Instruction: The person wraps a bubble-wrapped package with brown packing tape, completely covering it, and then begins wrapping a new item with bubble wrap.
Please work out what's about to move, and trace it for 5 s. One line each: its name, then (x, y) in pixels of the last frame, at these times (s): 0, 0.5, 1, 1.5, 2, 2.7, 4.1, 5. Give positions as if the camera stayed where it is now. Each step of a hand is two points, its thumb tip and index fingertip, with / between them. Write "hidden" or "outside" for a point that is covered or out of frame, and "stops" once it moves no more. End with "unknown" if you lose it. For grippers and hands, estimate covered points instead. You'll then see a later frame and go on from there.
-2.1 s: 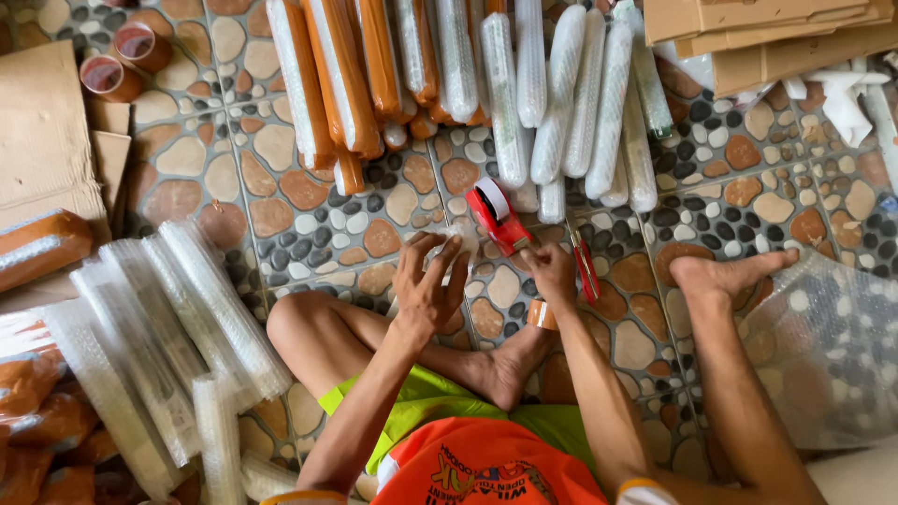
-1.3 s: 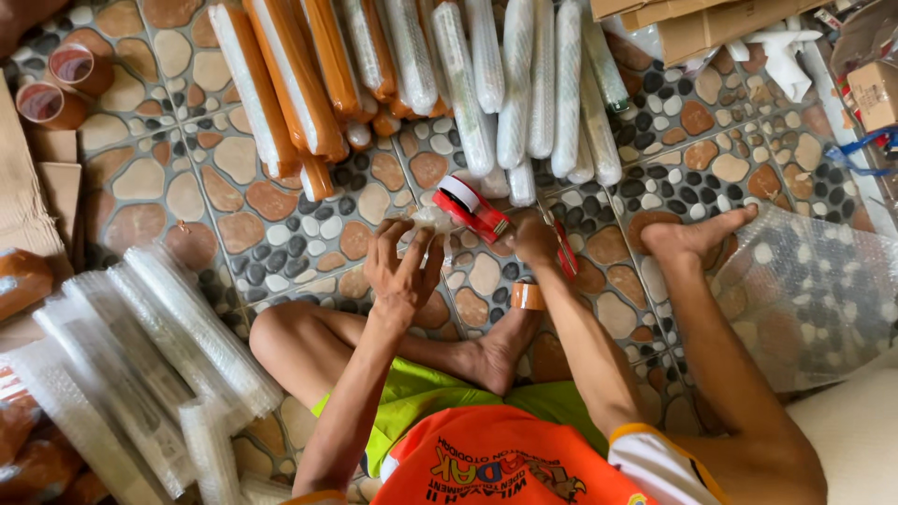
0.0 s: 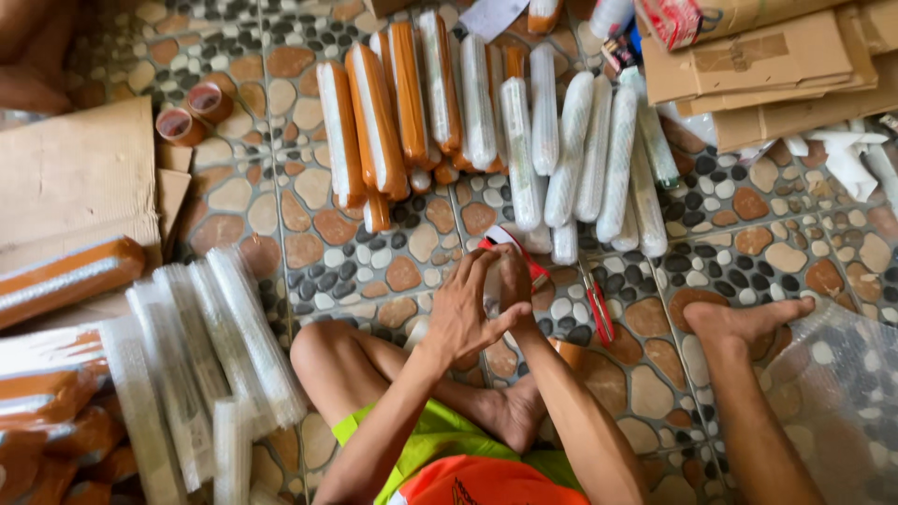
bubble-wrapped tube: (491, 281) (470, 304) (503, 299) (484, 289) (494, 280) (499, 280) (485, 277) (472, 266)
left hand: (525, 311)/(502, 257) (380, 276)/(368, 255) (453, 307)/(438, 280) (485, 293)/(487, 276) (493, 303)/(496, 269) (494, 298)/(498, 267) (488, 280)/(493, 272) (478, 274)/(470, 267)
right hand: (513, 270)/(494, 253) (482, 349)/(470, 320) (476, 312)/(488, 297) (477, 320)/(496, 276) (509, 292)/(518, 291) (513, 290)/(522, 279) (492, 294)/(492, 250) (532, 275)/(532, 269)

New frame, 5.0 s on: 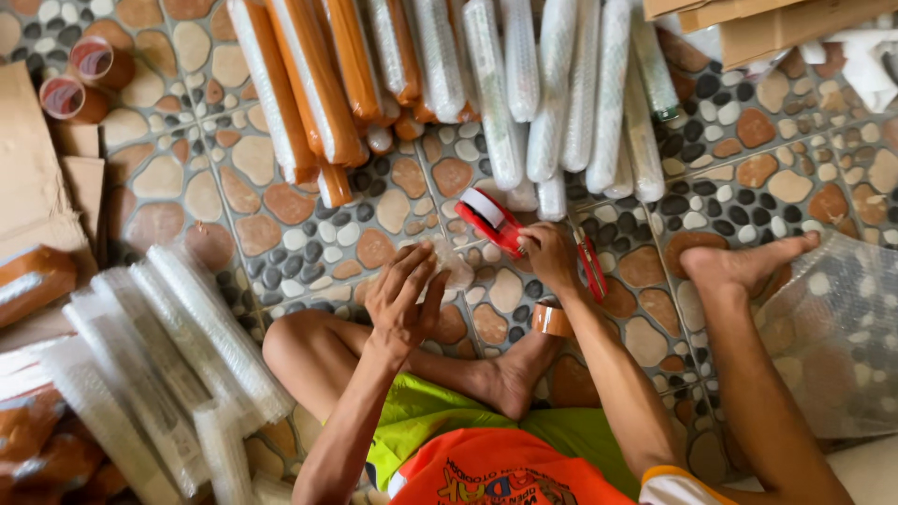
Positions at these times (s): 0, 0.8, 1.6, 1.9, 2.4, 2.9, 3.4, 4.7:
bubble-wrapped tube: (442, 269) (451, 260) (458, 282) (430, 304) (411, 320) (523, 119) (551, 60) (551, 60)
bubble-wrapped tube: (222, 456) (222, 456) (222, 456) (222, 456) (222, 456) (222, 456) (215, 503) (473, 279)
left hand: (450, 276)/(440, 269) (469, 275)/(461, 270) (457, 315)/(447, 266) (478, 328)/(429, 290) (319, 278)/(343, 306) (219, 295)/(183, 299) (251, 401)/(180, 428) (471, 275)/(474, 241)
right hand: (516, 243)/(515, 235) (465, 264)/(477, 267) (451, 283)/(468, 242) (428, 325)/(415, 280) (469, 354)/(471, 313) (533, 212)/(567, 179) (573, 212)/(584, 197) (493, 285)/(500, 269)

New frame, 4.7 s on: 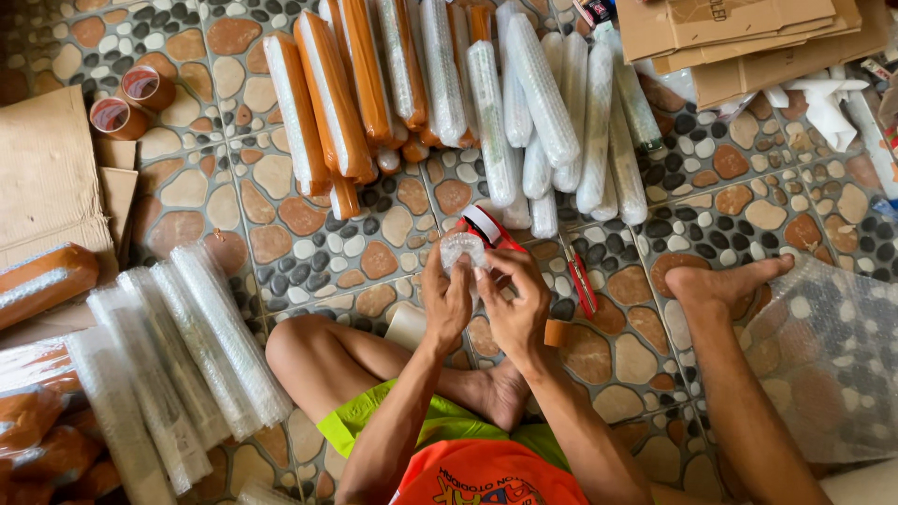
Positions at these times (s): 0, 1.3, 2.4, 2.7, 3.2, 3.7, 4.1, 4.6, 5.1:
bubble-wrapped tube: (463, 255) (464, 284) (443, 279) (449, 270) (465, 260) (454, 310) (438, 293) (456, 305) (466, 288)
left hand: (464, 269)/(467, 238) (468, 293)/(481, 272) (453, 280)/(450, 274) (460, 276)/(457, 271) (478, 282)/(480, 283) (470, 333)/(471, 299) (479, 317)/(448, 263) (342, 282)/(356, 296) (478, 318)/(477, 270)
right hand: (483, 275)/(489, 260) (478, 301)/(481, 286) (513, 263)/(518, 263) (537, 273)/(549, 278) (477, 267)/(492, 282) (475, 316)/(470, 273) (439, 326)/(445, 323) (475, 332)/(481, 345) (462, 319)/(476, 280)

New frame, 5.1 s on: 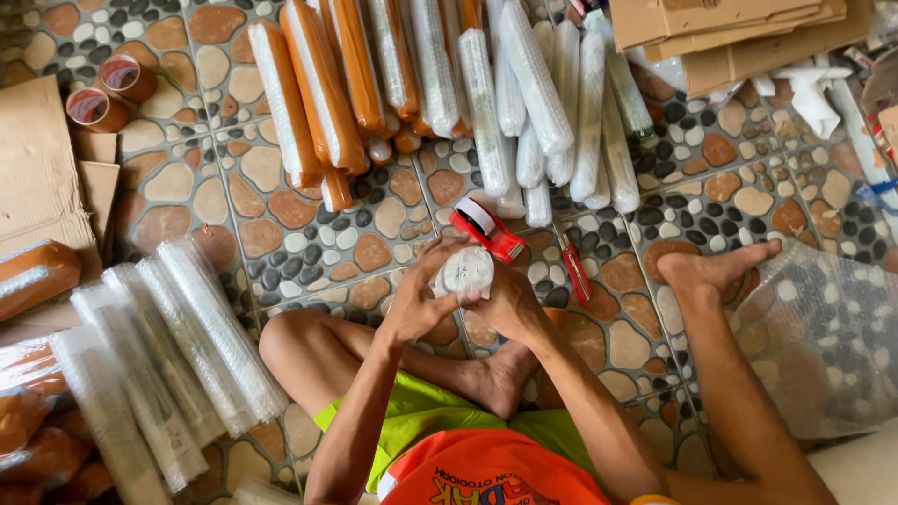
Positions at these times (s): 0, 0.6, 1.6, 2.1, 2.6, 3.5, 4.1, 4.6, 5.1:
bubble-wrapped tube: (466, 275) (451, 261) (433, 264) (435, 268) (428, 260) (446, 258) (461, 276) (431, 281) (439, 262)
left hand: (478, 305)/(475, 257) (444, 268)/(455, 246) (415, 255)/(431, 240) (434, 281)/(432, 250) (425, 267)/(426, 246) (450, 274)/(448, 276) (462, 306)/(450, 255) (458, 292)/(430, 265) (351, 240)/(325, 198)
right hand: (460, 308)/(473, 268) (461, 289)/(462, 263) (428, 268)/(428, 243) (444, 274)/(436, 244) (501, 255)/(504, 243) (433, 250)/(460, 257) (457, 274)/(463, 238) (434, 311)/(443, 271) (486, 328)/(500, 295)

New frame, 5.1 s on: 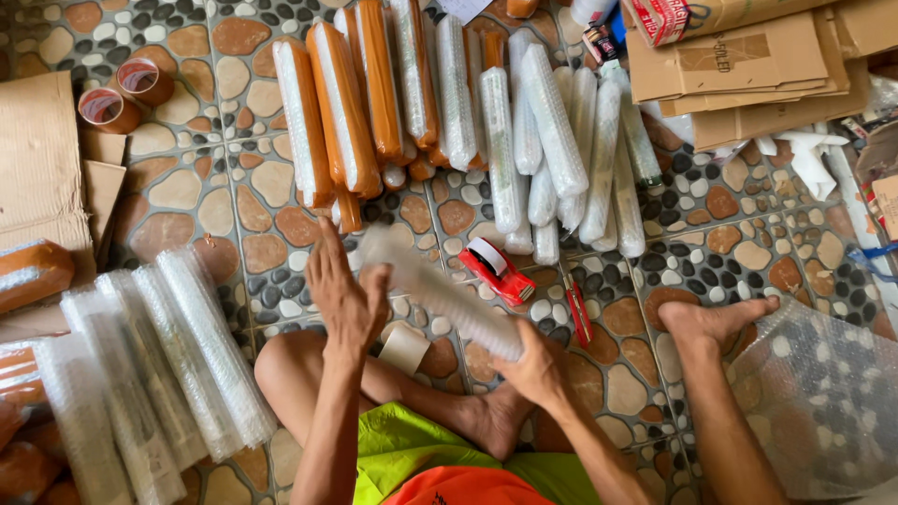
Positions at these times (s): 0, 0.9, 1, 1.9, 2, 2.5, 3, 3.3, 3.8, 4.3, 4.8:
bubble-wrapped tube: (443, 295) (602, 145) (595, 161) stops
bubble-wrapped tube: (217, 345) (217, 345) (217, 345) (194, 352) (204, 346) (351, 265) (472, 287) (463, 294) (471, 298) (457, 308) (451, 306)
white bubble-wrapped tube: (455, 93) (469, 65) (479, 64) (462, 142) stops
left hand: (369, 277)/(345, 232) (475, 152)/(474, 149) (484, 154)/(481, 154) (236, 328)/(188, 336) (234, 345)/(186, 352) (328, 331)/(310, 278) (463, 342)/(460, 284) (472, 306)/(465, 291) (460, 314)/(474, 281) (467, 299)/(474, 297) (451, 311)/(446, 289)
right hand: (488, 367)/(504, 333) (606, 236)/(641, 211) (622, 246)/(650, 227) (761, 320)/(719, 321) (766, 333)/(731, 329) (795, 342)/(740, 333) (796, 329)/(733, 346) (789, 324)/(730, 344) (783, 317)/(727, 340) (775, 314)/(732, 329) (775, 307)/(729, 332)

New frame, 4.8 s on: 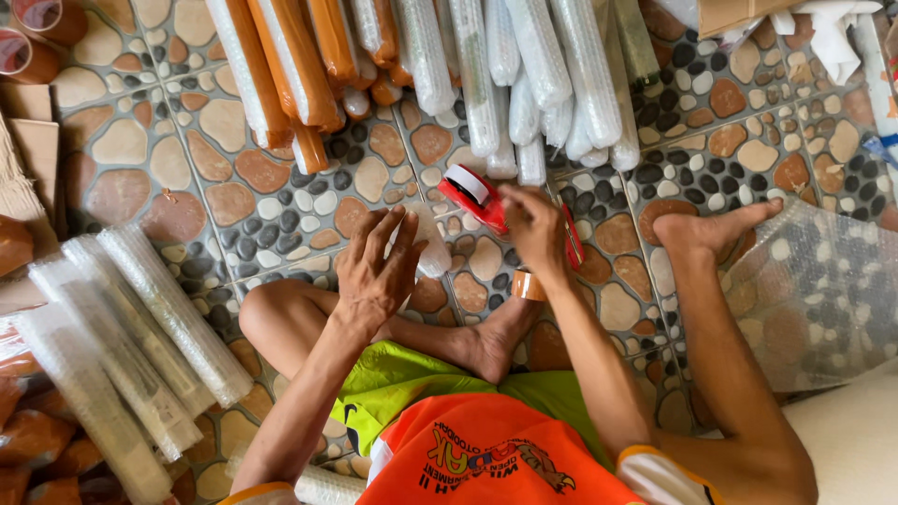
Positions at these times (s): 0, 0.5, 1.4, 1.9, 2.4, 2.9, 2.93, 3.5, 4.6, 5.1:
bubble-wrapped tube: (421, 241) (415, 246) (442, 250) (441, 274) (433, 260) (427, 271) (438, 274) (450, 263) (428, 243) (425, 239)
red tape dispenser: (474, 198) (473, 229) (473, 229) (473, 229) (473, 229) (473, 229) (473, 229) (473, 229) (473, 229) hidden
left hand: (423, 247)/(413, 224) (428, 262)/(427, 253) (460, 268)/(459, 261) (463, 266)/(438, 274) (491, 296)/(448, 231) (287, 229)/(295, 230) (295, 230)/(308, 233) (455, 254)/(452, 237) (447, 244)/(446, 227) (422, 236)/(427, 232)
right hand: (783, 209)/(730, 238) (779, 214)/(738, 234) (542, 230)/(550, 231) (456, 248)/(491, 239) (451, 258)/(429, 235) (442, 321)/(427, 291) (441, 315)/(434, 282) (434, 291)/(461, 247) (455, 253)/(451, 224) (435, 244)/(436, 224)

